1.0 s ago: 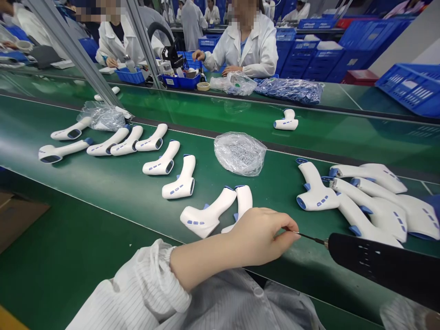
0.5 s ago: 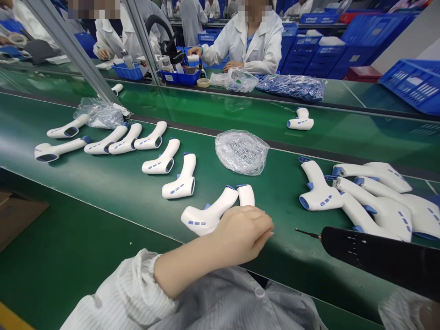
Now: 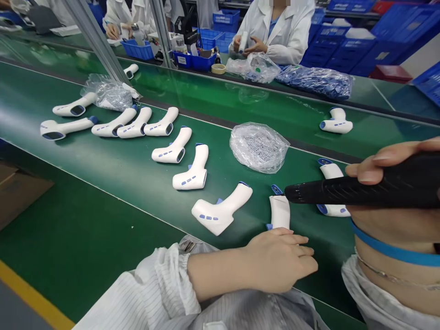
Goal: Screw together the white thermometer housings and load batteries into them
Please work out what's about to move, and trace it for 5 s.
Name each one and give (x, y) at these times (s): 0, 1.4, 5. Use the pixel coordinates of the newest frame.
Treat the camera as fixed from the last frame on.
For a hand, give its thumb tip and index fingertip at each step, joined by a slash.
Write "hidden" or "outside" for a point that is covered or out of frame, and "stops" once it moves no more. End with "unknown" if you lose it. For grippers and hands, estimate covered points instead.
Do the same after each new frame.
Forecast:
black electric screwdriver: (368, 187) (309, 159) hidden
white thermometer housing with blue buttons: (280, 222) (279, 222) (365, 245)
left hand: (300, 271)/(308, 267) (299, 267)/(304, 268) (429, 289)/(368, 303)
right hand: (434, 169)/(417, 141) (296, 167)/(302, 145) unknown

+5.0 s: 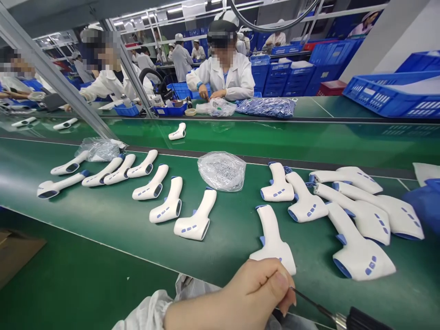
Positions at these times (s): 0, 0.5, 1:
white thermometer housing with blue buttons: (274, 242) (270, 240) (266, 238)
left hand: (292, 265)/(287, 295) (277, 267)/(278, 244) (271, 282)/(284, 264)

